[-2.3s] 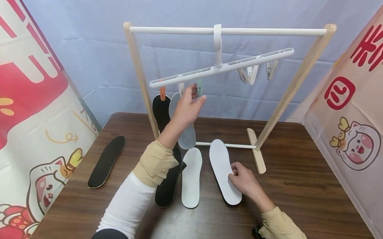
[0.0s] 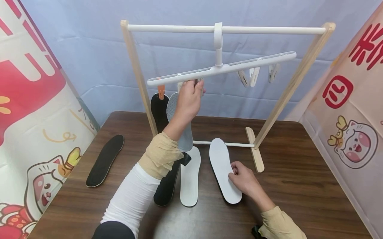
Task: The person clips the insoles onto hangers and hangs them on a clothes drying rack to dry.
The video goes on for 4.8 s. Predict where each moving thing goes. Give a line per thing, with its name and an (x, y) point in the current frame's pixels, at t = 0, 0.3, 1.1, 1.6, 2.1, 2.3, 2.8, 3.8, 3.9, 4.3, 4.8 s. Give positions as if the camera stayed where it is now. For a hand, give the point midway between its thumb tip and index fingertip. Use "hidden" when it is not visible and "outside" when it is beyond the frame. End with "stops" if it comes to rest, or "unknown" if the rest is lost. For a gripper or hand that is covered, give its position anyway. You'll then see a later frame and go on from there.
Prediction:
white insole: (224, 171) (224, 170) (224, 171) (225, 171) (224, 170) (224, 170) (224, 170) (222, 168) (222, 168) (221, 164) (220, 162)
right hand: (235, 171) (236, 172) (236, 172) (236, 172) (236, 171) (236, 171) (236, 171) (234, 169) (234, 169) (233, 165) (231, 163)

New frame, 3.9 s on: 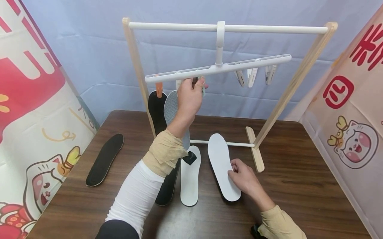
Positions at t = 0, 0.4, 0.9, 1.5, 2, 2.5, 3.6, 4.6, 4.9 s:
white insole: (223, 167) (222, 164) (221, 162) (220, 159) (218, 157) (218, 155) (220, 146) (218, 142) (217, 140)
right hand: (235, 168) (234, 165) (232, 163) (231, 160) (229, 157) (229, 156) (231, 148) (230, 144) (229, 143)

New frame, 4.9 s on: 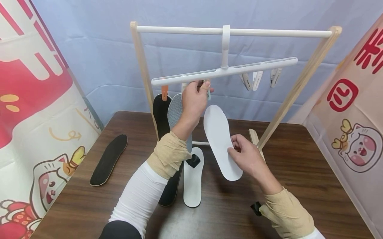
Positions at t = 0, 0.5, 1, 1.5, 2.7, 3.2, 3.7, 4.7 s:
white insole: (221, 142) (221, 141) (220, 139) (219, 137) (218, 136) (219, 136) (218, 134) (217, 132)
right hand: (233, 145) (233, 143) (231, 142) (230, 141) (230, 140) (231, 140) (229, 138) (228, 137)

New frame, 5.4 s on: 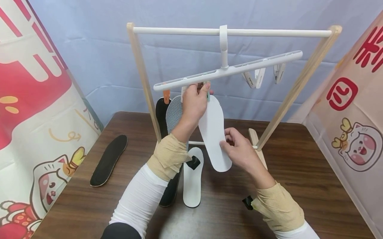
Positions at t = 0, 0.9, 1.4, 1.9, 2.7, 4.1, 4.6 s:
white insole: (214, 133) (210, 128) (207, 126) (201, 117) stops
left hand: (213, 82) (212, 82) (208, 85) (207, 95) (201, 111) (189, 134) (176, 137)
right hand: (226, 138) (223, 137) (223, 137) (224, 138) (226, 139) (233, 136) (235, 135)

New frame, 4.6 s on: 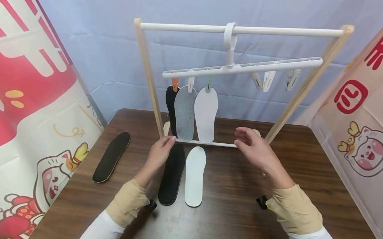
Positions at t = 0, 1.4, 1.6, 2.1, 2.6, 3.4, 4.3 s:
left hand: (179, 136) (144, 144) (139, 146) (132, 150) (125, 150) (120, 153) (115, 156)
right hand: (240, 135) (246, 132) (247, 132) (253, 131) (260, 128) (271, 122) (286, 108)

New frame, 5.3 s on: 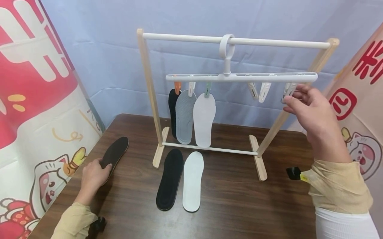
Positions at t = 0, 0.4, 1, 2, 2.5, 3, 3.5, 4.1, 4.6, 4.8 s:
black insole: (111, 160) (111, 160) (111, 160) (113, 160) (117, 161) (124, 163) (134, 166) (146, 167) (156, 171) (161, 172)
left hand: (110, 162) (109, 163) (108, 164) (109, 159) (113, 160) (122, 163) (131, 166) (141, 167) (150, 170) (155, 170)
right hand: (292, 91) (290, 89) (291, 83) (288, 90) (284, 93) (281, 95) (279, 98) stops

